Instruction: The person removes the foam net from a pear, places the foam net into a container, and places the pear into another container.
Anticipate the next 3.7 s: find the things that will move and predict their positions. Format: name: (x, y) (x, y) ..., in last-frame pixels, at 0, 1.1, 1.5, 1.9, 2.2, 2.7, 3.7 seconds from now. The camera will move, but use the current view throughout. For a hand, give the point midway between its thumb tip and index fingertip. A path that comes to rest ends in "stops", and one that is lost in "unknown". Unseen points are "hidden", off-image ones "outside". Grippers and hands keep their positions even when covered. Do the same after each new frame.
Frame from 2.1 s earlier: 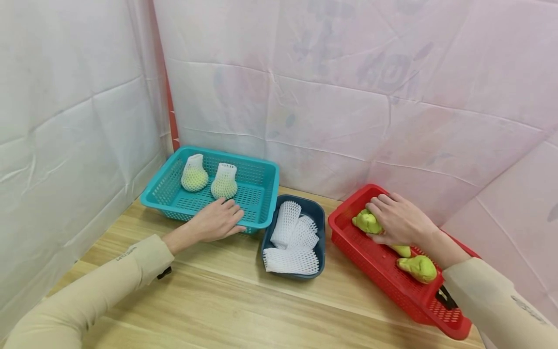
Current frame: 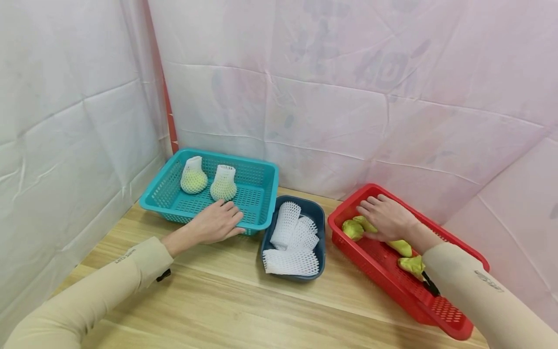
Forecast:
right hand: (371, 224) (371, 231) (373, 248) (374, 256) stops

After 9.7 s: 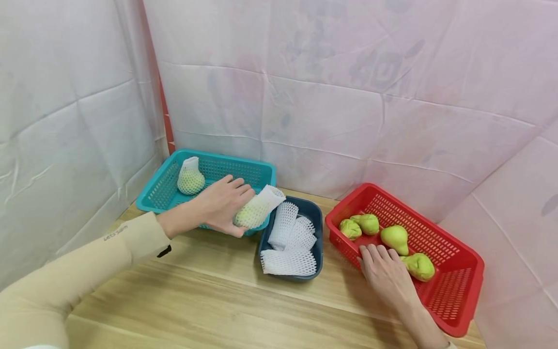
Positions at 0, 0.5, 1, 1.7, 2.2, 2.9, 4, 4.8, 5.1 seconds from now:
smooth green pear: (253, 213) (260, 232) (268, 257) (276, 283) (278, 313) (283, 330) stops
white foam net: (260, 208) (267, 226) (275, 252) (282, 278) (285, 307) (290, 326) (285, 325) stops
left hand: (256, 215) (263, 235) (272, 260) (280, 289) (284, 315) (290, 334) (283, 335) (283, 325) (278, 307)
right hand: (373, 255) (373, 255) (373, 255) (373, 255) (373, 255) (373, 255) (373, 255) (369, 254) (357, 262)

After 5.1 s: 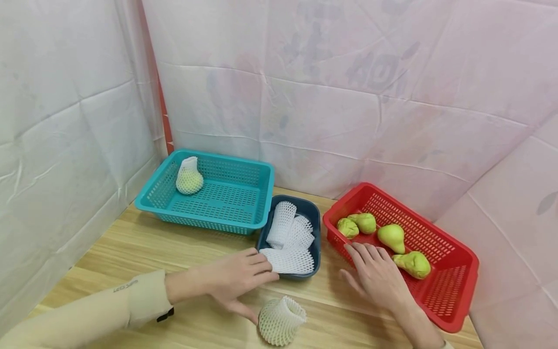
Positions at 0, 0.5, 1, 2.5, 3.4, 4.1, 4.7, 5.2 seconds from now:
white foam net: (282, 321) (282, 321) (282, 321) (280, 323) (283, 320) (286, 316) (290, 312) (292, 309)
left hand: (276, 305) (261, 259) (245, 231) (232, 226) stops
right hand: (354, 260) (335, 283) (314, 308) (283, 330) (288, 331) (293, 327) (296, 323) (298, 318)

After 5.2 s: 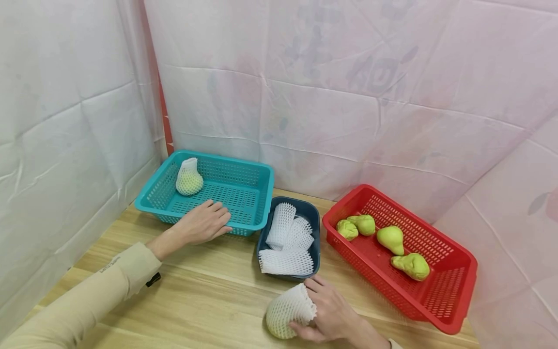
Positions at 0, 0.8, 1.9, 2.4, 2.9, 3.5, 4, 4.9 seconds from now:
white foam net: (291, 310) (298, 301) (306, 254) (302, 240) (291, 228) (282, 218) (284, 216) (292, 218)
right hand: (298, 319) (310, 306) (323, 258) (320, 241) (312, 228) (304, 217) stops

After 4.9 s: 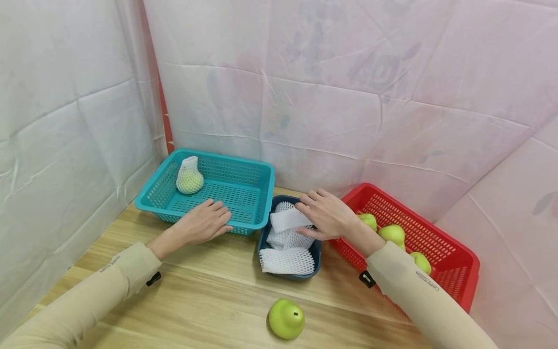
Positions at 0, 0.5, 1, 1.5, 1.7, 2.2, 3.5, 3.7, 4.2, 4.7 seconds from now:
smooth green pear: (286, 319) (286, 319) (286, 319) (286, 319) (286, 319) (286, 319) (285, 320) (288, 318) (301, 307) (325, 283)
right hand: (306, 221) (312, 232) (317, 251) (310, 285) (306, 297) (295, 322) (291, 328) (293, 326) (309, 315) (334, 291)

